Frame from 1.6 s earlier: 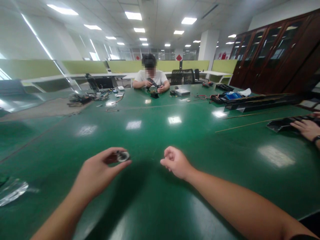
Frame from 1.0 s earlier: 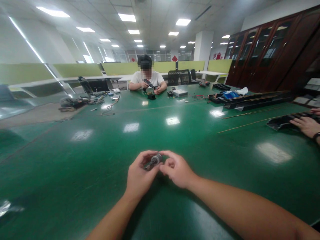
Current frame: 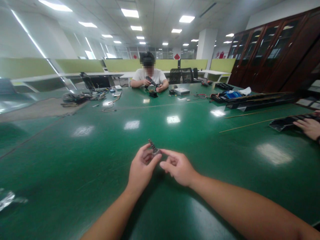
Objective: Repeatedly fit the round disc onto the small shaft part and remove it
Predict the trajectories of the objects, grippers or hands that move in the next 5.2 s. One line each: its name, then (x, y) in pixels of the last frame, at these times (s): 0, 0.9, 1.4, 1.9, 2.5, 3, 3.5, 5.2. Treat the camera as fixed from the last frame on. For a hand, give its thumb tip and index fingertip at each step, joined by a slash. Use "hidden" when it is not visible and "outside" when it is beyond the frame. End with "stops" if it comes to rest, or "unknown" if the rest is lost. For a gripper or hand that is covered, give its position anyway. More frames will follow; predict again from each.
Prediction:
small metal cylinder with shaft: (155, 151) (155, 151) (158, 155) (161, 156) (158, 155) (156, 154) (143, 148) hidden
left hand: (161, 155)/(152, 145) (158, 155)/(157, 148) (161, 159)/(157, 150) (164, 161)/(161, 153) (161, 159)/(157, 151) (161, 158)/(156, 151) (148, 147)/(142, 146) unknown
right hand: (160, 165)/(159, 150) (160, 168)/(159, 155) (165, 159)/(165, 150) (165, 158)/(166, 155) (167, 155)/(168, 153) (169, 152)/(170, 151) (177, 142)/(174, 152) (164, 155)/(167, 159)

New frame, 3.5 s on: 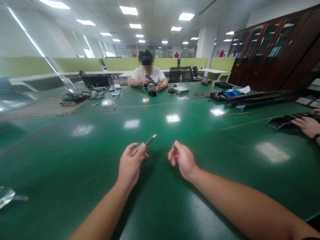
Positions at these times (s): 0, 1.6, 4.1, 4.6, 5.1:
small metal cylinder with shaft: (141, 147) hidden hidden (165, 161) (164, 159)
right hand: (175, 141)/(172, 150) (162, 153)/(165, 157) (170, 149)/(169, 161) (172, 157)/(170, 155) (170, 162)/(168, 159)

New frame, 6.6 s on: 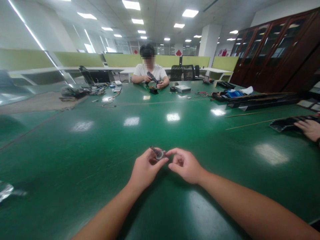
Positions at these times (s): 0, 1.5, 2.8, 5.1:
right hand: (170, 166)/(166, 157) (170, 162)/(168, 158) (170, 158)/(170, 156) (171, 153)/(173, 160)

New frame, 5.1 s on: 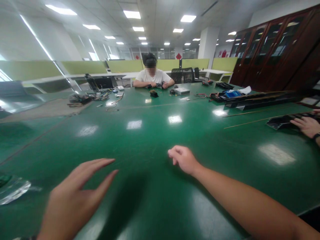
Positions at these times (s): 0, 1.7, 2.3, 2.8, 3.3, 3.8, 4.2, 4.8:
small metal cylinder with shaft: hidden hidden hidden (136, 161) (154, 157) (156, 158) (159, 161) (160, 160)
right hand: (169, 151)/(171, 158) (169, 158)/(165, 152) (169, 160)/(165, 152) (171, 164)/(162, 152) (170, 166)/(163, 151) (170, 166)/(164, 153) stops

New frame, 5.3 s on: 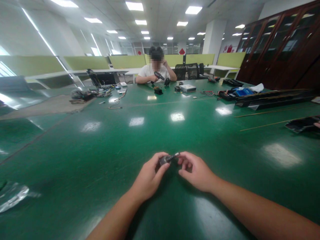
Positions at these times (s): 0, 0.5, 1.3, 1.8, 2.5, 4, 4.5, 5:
small metal cylinder with shaft: (165, 159) (164, 159) (170, 168) (170, 169) (168, 168) (112, 157) (83, 190) outside
left hand: (168, 164)/(169, 158) (167, 163)/(165, 155) (172, 172)/(173, 164) (173, 174)/(173, 166) (172, 172)/(172, 164) (119, 156)/(117, 154) unknown
right hand: (181, 172)/(175, 158) (181, 173)/(174, 160) (176, 173)/(174, 167) (176, 172)/(174, 169) (177, 172)/(176, 168) (179, 158)/(181, 160) (178, 160)/(180, 161) (176, 163)/(178, 162)

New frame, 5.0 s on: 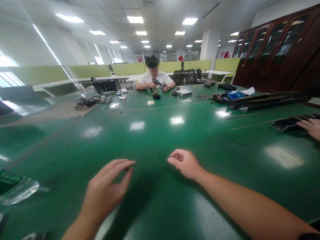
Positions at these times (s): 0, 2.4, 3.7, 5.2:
small metal cylinder with shaft: (32, 237) (122, 168) (165, 164) (163, 160)
left hand: (139, 171)/(142, 165) (141, 171)/(138, 164) (167, 169)/(168, 162) (166, 163)/(163, 151)
right hand: (168, 160)/(170, 160) (168, 167)/(169, 167) (168, 170)/(171, 167) (167, 165)/(170, 167)

